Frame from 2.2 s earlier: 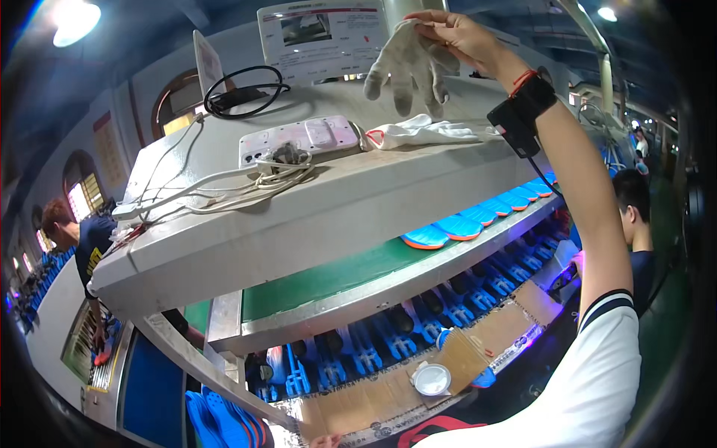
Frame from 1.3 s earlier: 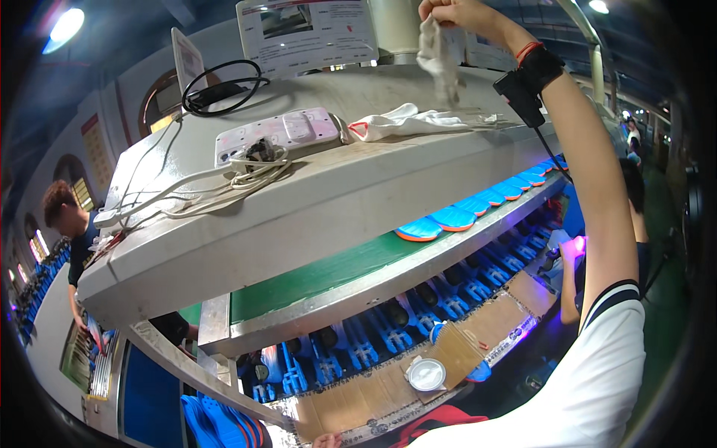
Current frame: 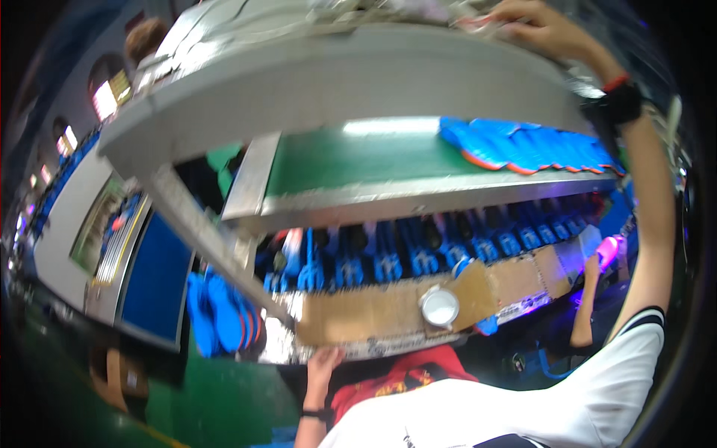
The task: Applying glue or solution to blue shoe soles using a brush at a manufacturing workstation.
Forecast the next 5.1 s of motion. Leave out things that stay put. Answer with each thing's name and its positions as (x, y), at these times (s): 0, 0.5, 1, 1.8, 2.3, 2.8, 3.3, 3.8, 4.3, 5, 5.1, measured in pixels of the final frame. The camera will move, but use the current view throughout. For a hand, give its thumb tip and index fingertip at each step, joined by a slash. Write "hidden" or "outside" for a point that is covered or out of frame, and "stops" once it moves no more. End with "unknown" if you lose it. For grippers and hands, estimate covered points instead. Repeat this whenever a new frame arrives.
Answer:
small white-tipped glue applicator: hidden hidden hidden hidden hidden (490, 314) (509, 291) (439, 312) (434, 312) (446, 298) (446, 299)
blue shoe sole: (227, 314) (227, 314) (230, 313) (256, 360) (350, 310) (379, 300) (377, 302) (382, 289) (373, 281) (396, 252) (398, 248)
left hand: (335, 352)/(337, 349) (252, 346)/(259, 350) (228, 335)/(239, 340) (278, 398)/(276, 392) (355, 356)/(353, 349) (376, 342)/(370, 338) (368, 335)/(354, 325) (375, 337)/(366, 320) (381, 331)/(370, 311) (403, 305)/(392, 289) (406, 303)/(396, 286)
right hand: (518, 27)/(507, 21) (555, 223)/(544, 220) (406, 347)/(405, 349) (443, 353)/(440, 354) (493, 331)/(488, 334) (489, 313)/(492, 311) (515, 297)/(519, 295) (445, 314)/(447, 311) (439, 313)/(441, 312) (457, 301)/(458, 296) (456, 304)/(458, 299)

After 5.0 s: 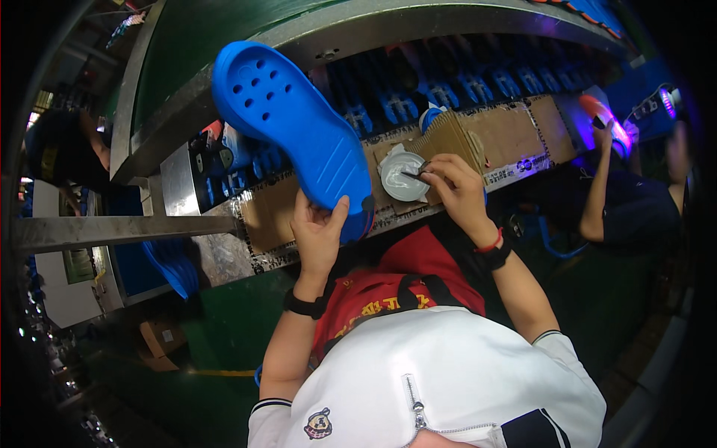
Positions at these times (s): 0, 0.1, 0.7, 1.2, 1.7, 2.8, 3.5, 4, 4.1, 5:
small white-tipped glue applicator: (412, 172) (409, 181) (384, 204) (394, 186) (510, 174) (433, 201) (385, 221) (384, 223) (386, 218) (444, 194)
blue shoe sole: (303, 132) (301, 127) (301, 110) (307, 102) outside hidden hidden hidden hidden outside
blue shoe sole: (345, 169) (345, 169) (345, 169) (345, 169) (345, 169) (340, 180) (294, 132) (296, 134) (296, 130) outside
left hand: (346, 198)/(327, 176) (348, 196)/(328, 173) (353, 197)/(332, 173) (359, 194)/(337, 168) (417, 7)/(406, 11) (331, 226)/(325, 213) (348, 216)/(316, 182) (349, 221)/(318, 188) (349, 220)/(318, 185) outside
right hand: (429, 177)/(430, 170) (425, 189)/(427, 181) (403, 207)/(406, 197) (413, 191)/(414, 183) (524, 187)/(530, 182) (450, 209)/(453, 202) (405, 229)/(409, 219) (403, 229)/(407, 219) (404, 223)/(408, 214) (454, 207)/(457, 198)

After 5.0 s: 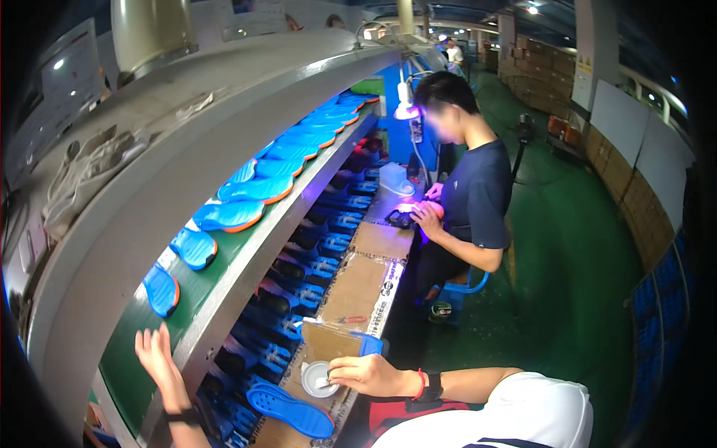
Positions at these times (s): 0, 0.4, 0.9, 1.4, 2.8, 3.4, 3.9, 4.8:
small white-tipped glue applicator: (324, 382) (309, 398) (302, 423) (301, 430) (335, 403) (332, 405) (327, 398) (304, 407)
blue shoe sole: hidden hidden hidden hidden (267, 441) (265, 444) outside (216, 407)
left hand: (154, 333)/(139, 330) outside outside outside outside outside outside (292, 429)/(259, 426)
right hand: (336, 382)/(332, 377) (320, 400)/(318, 394) (311, 425)/(308, 418) (309, 431)/(305, 425) (345, 400)/(342, 397) (344, 402)/(341, 400) (336, 398)/(334, 394) (320, 406)/(315, 400)

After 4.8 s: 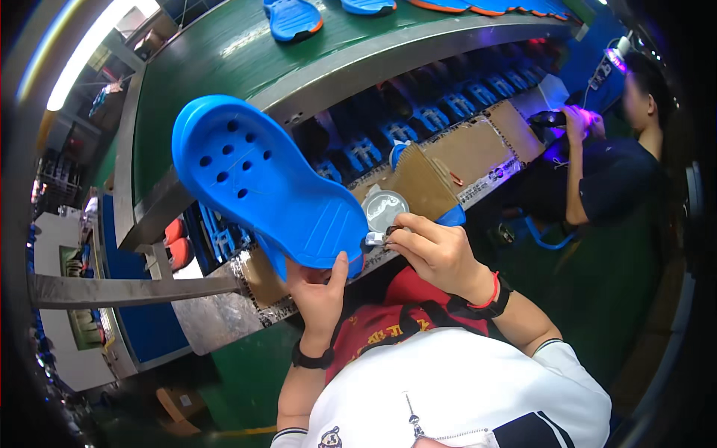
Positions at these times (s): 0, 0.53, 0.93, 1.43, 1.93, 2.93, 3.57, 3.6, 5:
small white-tipped glue applicator: (378, 237) (368, 244) (382, 227) (316, 13) (382, 54) (499, 169) (393, 234) (390, 236) (382, 217)
blue shoe sole: (272, 185) (272, 185) (284, 190) (244, 217) (207, 276) (273, 33) (290, 19) stops
left hand: (341, 255)/(303, 232) (339, 255)/(306, 232) (341, 259)/(305, 234) (302, 273)/(268, 252) (268, 305)/(242, 295) (321, 24)/(321, 29) (276, 248)/(256, 242) (270, 261)/(252, 256) (281, 272)/(274, 273)
right hand: (395, 247)/(398, 237) (388, 248)/(389, 238) (402, 226)/(402, 216) (323, 5)/(318, 11) (273, 4)/(270, 8) (511, 170)/(500, 165) (400, 228)/(399, 225) (397, 229)/(396, 226) (387, 220)/(390, 216)

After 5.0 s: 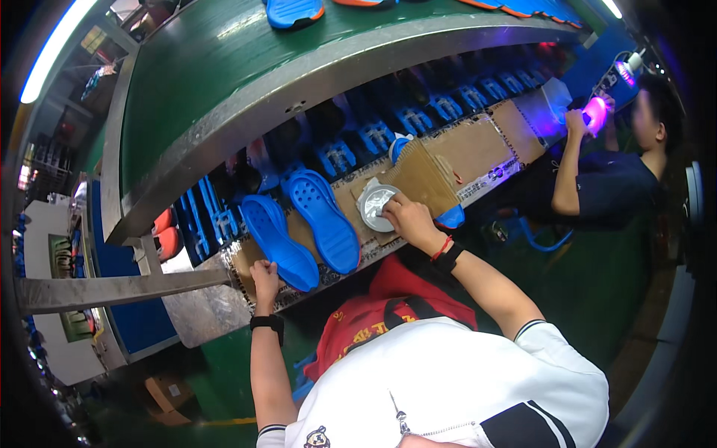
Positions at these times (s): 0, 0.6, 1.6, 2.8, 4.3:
small white-tipped glue applicator: (381, 212) (380, 211) (362, 241) (439, 207) (357, 257)
blue shoe sole: (279, 242) (244, 251) (269, 181) (257, 21) (283, 44)
blue shoe sole: hidden (266, 258) (266, 258) (266, 258) (261, 205)
left hand: (273, 263)/(266, 263) (280, 289)/(256, 262) (330, 255)/(286, 232) (248, 39)/(243, 43) (312, 262)/(284, 247)
right hand: (385, 215)/(389, 211) (385, 215)/(388, 211) (379, 246)/(379, 237) (457, 209)/(460, 205) (376, 259)/(376, 250)

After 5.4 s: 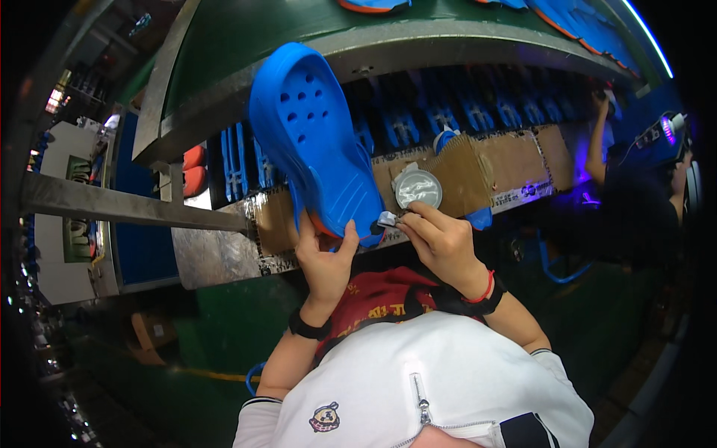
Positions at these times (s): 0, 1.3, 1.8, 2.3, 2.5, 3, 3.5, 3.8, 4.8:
small white-tipped glue applicator: (389, 220) (420, 204) (417, 201) (406, 219) (398, 222) (394, 221) (403, 215) (426, 144) hidden
blue shoe sole: (362, 195) (362, 195) (344, 185) (336, 151) (341, 143) (344, 140) (349, 137) (321, 139) (212, 191)
blue shoe sole: (317, 146) (320, 7) stops
left hand: (351, 223)/(317, 197) (349, 228)/(337, 220) (352, 234)/(348, 216) (360, 225)/(333, 192) (366, 223)/(335, 189) (367, 222)/(339, 190) (371, 222)/(343, 189) (355, 219)/(325, 188) (289, 242)/(253, 219)
right hand: (406, 226)/(410, 217) (423, 206)/(425, 204) (422, 206)/(424, 204) (423, 225)/(426, 216) (413, 229)/(416, 220) (408, 227)/(412, 218) (418, 221)/(420, 212) (447, 147)/(445, 142) outside

